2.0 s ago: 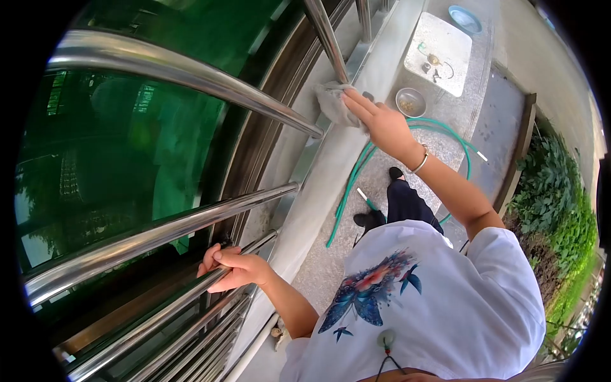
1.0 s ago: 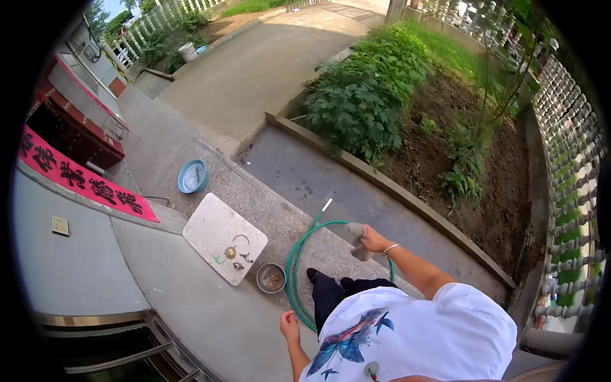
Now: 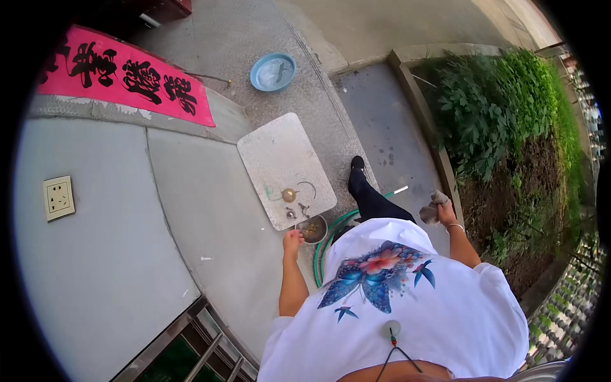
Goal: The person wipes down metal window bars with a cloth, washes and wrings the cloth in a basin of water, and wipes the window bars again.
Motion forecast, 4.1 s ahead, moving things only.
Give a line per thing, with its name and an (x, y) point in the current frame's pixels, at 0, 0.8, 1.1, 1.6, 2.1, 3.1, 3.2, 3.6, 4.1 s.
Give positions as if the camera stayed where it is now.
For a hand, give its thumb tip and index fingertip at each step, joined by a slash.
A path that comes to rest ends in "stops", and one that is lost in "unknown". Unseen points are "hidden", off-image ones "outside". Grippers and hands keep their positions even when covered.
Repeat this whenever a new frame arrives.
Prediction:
gray cleaning cloth: (432, 207) (423, 117) (379, 64) (285, 14) (275, 61) (278, 64) (277, 64) (274, 72) (275, 61)
left hand: (297, 231)/(299, 231) (283, 130)/(286, 133) (258, 116)/(261, 118) (250, 68)/(252, 70) (270, 73)/(271, 75) (281, 58)/(279, 61) (280, 58)/(277, 62) (270, 76)/(267, 82) (278, 56)/(276, 58)
right hand: (436, 204)/(439, 194) (428, 113)/(427, 107) (384, 59)/(386, 55) (293, 12)/(292, 4) (287, 53)/(290, 53) (280, 66)/(277, 68) (278, 67)/(276, 68) (279, 66)/(281, 65) (273, 64)/(273, 68)

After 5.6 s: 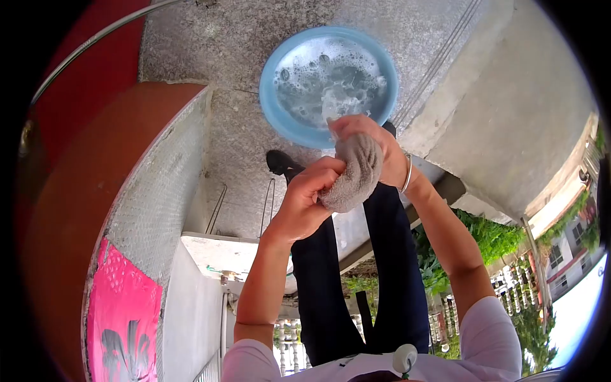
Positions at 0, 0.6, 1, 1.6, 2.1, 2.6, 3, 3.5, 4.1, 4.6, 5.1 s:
gray cleaning cloth: (353, 172) (366, 344) (369, 292) outside hidden hidden hidden outside outside outside (297, 375)
left hand: (341, 201)/(341, 189) (362, 369)/(404, 306) (378, 316)/(360, 265) outside unknown
right hand: (345, 166)/(341, 138) (383, 288)/(381, 307) (394, 290)/(388, 276) outside unknown

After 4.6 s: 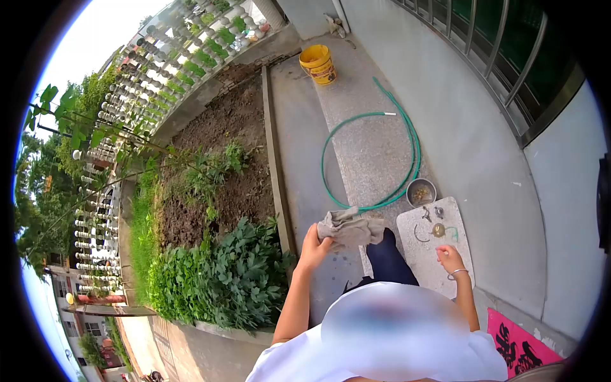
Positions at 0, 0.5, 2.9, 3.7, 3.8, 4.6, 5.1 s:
gray cleaning cloth: (350, 228) (312, 150) hidden (514, 87) (554, 57) (519, 127) (478, 116)
left hand: (330, 235)/(327, 228) (297, 131)/(298, 147) outside stops
right hand: (438, 252)/(438, 249) (399, 135)/(398, 135) unknown

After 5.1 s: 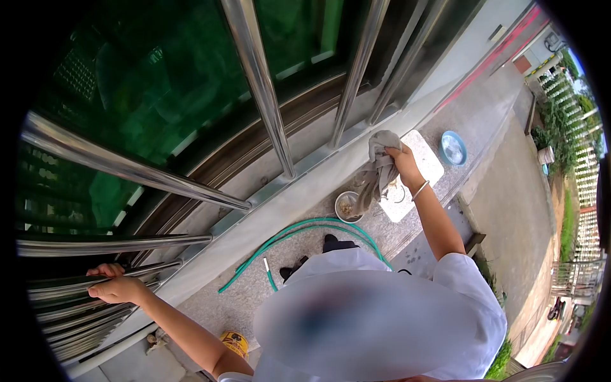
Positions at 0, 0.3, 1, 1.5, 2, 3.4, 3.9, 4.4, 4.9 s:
gray cleaning cloth: (380, 164) (387, 111) (359, 132) (385, 70) (339, 104) (321, 185) (335, 161) outside (383, 120)
right hand: (386, 150)/(383, 143) (390, 119)/(386, 106) (350, 148)/(345, 126) (397, 49)/(396, 24) (330, 99)/(343, 85) (330, 193)/(326, 177) (337, 154)/(342, 139) unknown

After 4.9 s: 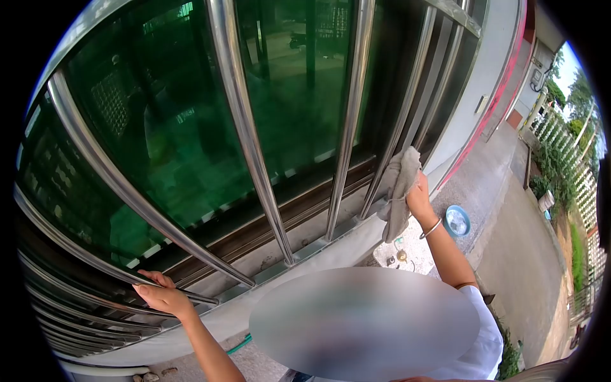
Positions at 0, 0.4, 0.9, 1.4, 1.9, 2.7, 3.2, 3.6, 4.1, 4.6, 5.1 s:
gray cleaning cloth: (400, 189) (330, 93) (319, 232) (355, 260) (303, 256) (315, 275) (387, 109) (330, 241) (349, 247) (383, 232) (353, 167)
left hand: (136, 286)/(146, 271) (135, 286)/(146, 270) (137, 286)/(147, 270) (137, 285)/(149, 271) (135, 283)/(146, 269) (305, 278)/(294, 265) (377, 75)/(363, 53) (336, 258)/(340, 244) (351, 249)/(339, 241) (373, 236)/(366, 216) (337, 195)/(327, 196)
right hand: (400, 174)/(396, 160) outside (323, 222)/(320, 211) (357, 258)/(352, 249) (309, 265)/(301, 253) (370, 259)/(365, 259) (391, 247)/(387, 251) (402, 235)/(399, 239) (381, 248)/(373, 246) (393, 226)/(382, 215) (347, 172)/(353, 159)

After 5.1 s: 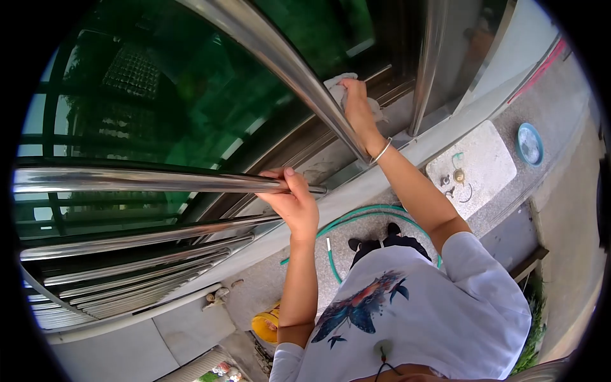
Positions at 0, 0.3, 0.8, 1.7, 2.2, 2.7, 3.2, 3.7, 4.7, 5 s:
gray cleaning cloth: (346, 94) (356, 89) (336, 118) (430, 122) (404, 203) (312, 223) (255, 239) (151, 248) hidden (178, 236)
left hand: (288, 168)/(275, 172) (290, 170)/(278, 175) (292, 170)/(273, 171) (290, 172)/(271, 172) (299, 223)/(278, 205) (282, 262)/(281, 252) (272, 262)/(275, 257) (257, 257)/(259, 252) unknown
right hand: (337, 102)/(344, 80) (363, 100)/(365, 84) (340, 125)/(330, 111) (438, 136)/(430, 115) (404, 198)/(401, 179) (326, 219)/(316, 201) (248, 231)/(249, 211) (146, 251)/(141, 228) (200, 175)/(216, 172) (199, 175)/(217, 174)

